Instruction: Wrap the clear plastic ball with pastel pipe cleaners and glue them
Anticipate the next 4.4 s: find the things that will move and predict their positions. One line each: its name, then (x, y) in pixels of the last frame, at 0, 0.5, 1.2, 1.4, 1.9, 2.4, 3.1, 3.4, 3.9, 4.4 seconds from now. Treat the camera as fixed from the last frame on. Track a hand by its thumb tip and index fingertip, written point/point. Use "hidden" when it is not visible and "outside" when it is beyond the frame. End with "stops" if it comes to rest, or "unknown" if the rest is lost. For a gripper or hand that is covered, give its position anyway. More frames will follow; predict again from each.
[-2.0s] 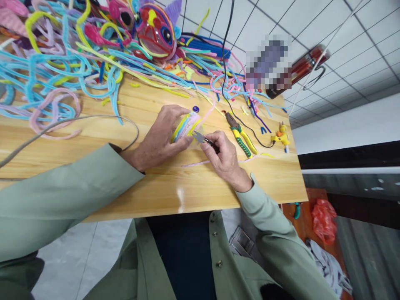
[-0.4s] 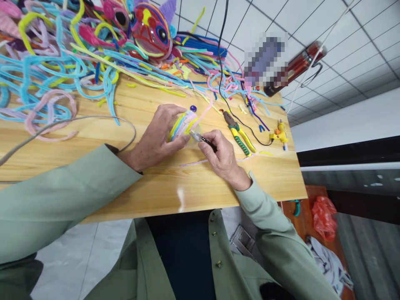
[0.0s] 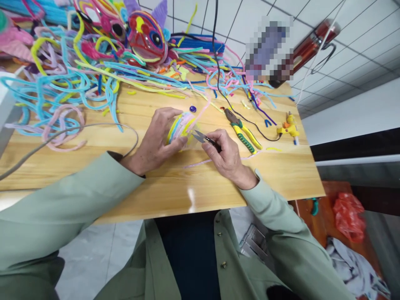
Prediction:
small black thread snips: (207, 139) (208, 137) (201, 141) (208, 139) (216, 136) (227, 123) (310, 95) (224, 126) (217, 131) (217, 131)
right hand: (202, 144)/(204, 142) (204, 143)/(204, 139) (198, 146)/(197, 142) (207, 144)/(203, 141) (222, 126)/(216, 141) (234, 115)/(224, 127) (308, 105)/(303, 98) (220, 129)/(218, 128) (214, 133)/(214, 136) (215, 134)/(212, 134)

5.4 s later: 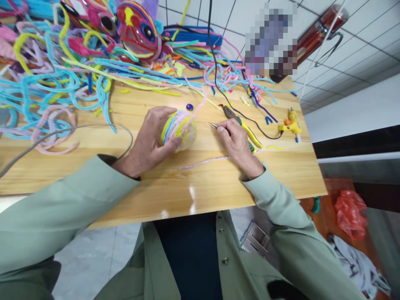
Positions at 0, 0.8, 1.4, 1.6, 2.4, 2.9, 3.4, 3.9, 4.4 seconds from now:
small black thread snips: (217, 127) (217, 147) (209, 158) (210, 157) (210, 155) (210, 155) (213, 153) (234, 144) (275, 151)
left hand: (181, 144)/(176, 111) (212, 160)/(202, 150) (211, 155)/(202, 165) (212, 154)/(205, 157) (209, 150)/(200, 159) (209, 153)/(200, 158) (209, 151)/(201, 155) (203, 161)/(195, 176) (204, 159)/(202, 161)
right hand: (217, 126)/(215, 132) (221, 144)/(216, 147) (211, 159)/(208, 159) (212, 157)/(210, 157) (211, 154)/(211, 157) (210, 155)/(209, 157) (215, 150)/(214, 152) (241, 141)/(235, 143) (279, 151)/(277, 154)

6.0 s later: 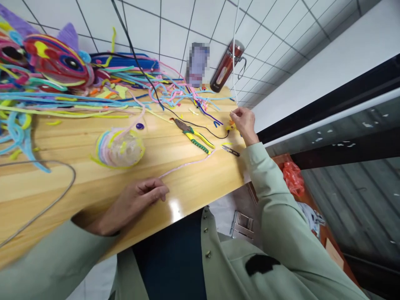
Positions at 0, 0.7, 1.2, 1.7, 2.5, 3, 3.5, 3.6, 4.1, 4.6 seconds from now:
yellow hot glue gun: (232, 125) (234, 119) (233, 118) (249, 113) (243, 120) (239, 124) (243, 123) (246, 126) (249, 141) (248, 141)
right hand: (233, 115)/(231, 116) (230, 120)/(234, 126) (229, 122)/(234, 128) (245, 117)/(240, 123) unknown

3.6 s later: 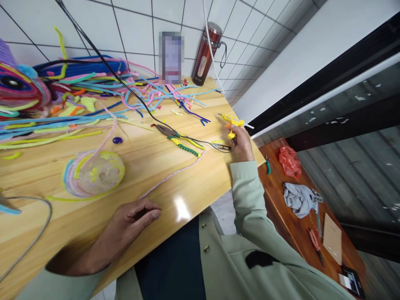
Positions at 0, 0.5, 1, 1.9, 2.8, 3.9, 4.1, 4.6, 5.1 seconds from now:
yellow hot glue gun: (233, 122) (237, 137) (236, 137) (235, 125) (232, 103) (230, 110) (227, 110) (227, 113) (227, 116)
left hand: (159, 209)/(159, 216) (160, 210)/(158, 216) (161, 210)/(158, 217) (162, 210)/(158, 217) (160, 210)/(160, 217) (161, 210)/(161, 215) (161, 211)/(161, 217) (163, 209)/(160, 218) (96, 220)/(91, 213)
right hand: (229, 124)/(231, 130) (232, 139)/(236, 146) (230, 139)/(236, 146) (236, 127)/(232, 133) (225, 106)/(227, 114) (228, 104)/(228, 105) (229, 108)/(228, 107) (230, 103)/(226, 107) (122, 143)/(131, 144)

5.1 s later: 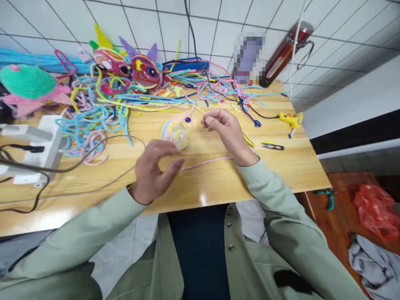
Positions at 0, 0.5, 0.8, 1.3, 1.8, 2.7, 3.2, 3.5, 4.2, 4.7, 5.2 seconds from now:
clear plastic ball wrapped with pastel pipe cleaners: (176, 134) (176, 134) (176, 135) (182, 134) (183, 133) (185, 134) (185, 135) (185, 135) (185, 135) (183, 136) (183, 138)
left hand: (181, 157)/(176, 154) (179, 160)/(157, 124) (184, 154)/(168, 122) (194, 146)/(175, 120) (196, 151)/(177, 119) (193, 151)/(179, 121) (193, 151)/(180, 122) (194, 153)/(182, 123) (192, 152)/(181, 123) (189, 148)/(180, 125) (187, 150)/(178, 127)
right hand: (204, 115)/(205, 120) (197, 133)/(197, 131) (194, 136)/(194, 132) (185, 144)/(187, 140) (186, 133)/(191, 131) (190, 138)/(182, 134) (190, 139)/(184, 132) (188, 139)/(186, 131) (192, 136)/(186, 133) (188, 139)/(185, 136) (188, 144)/(185, 140)

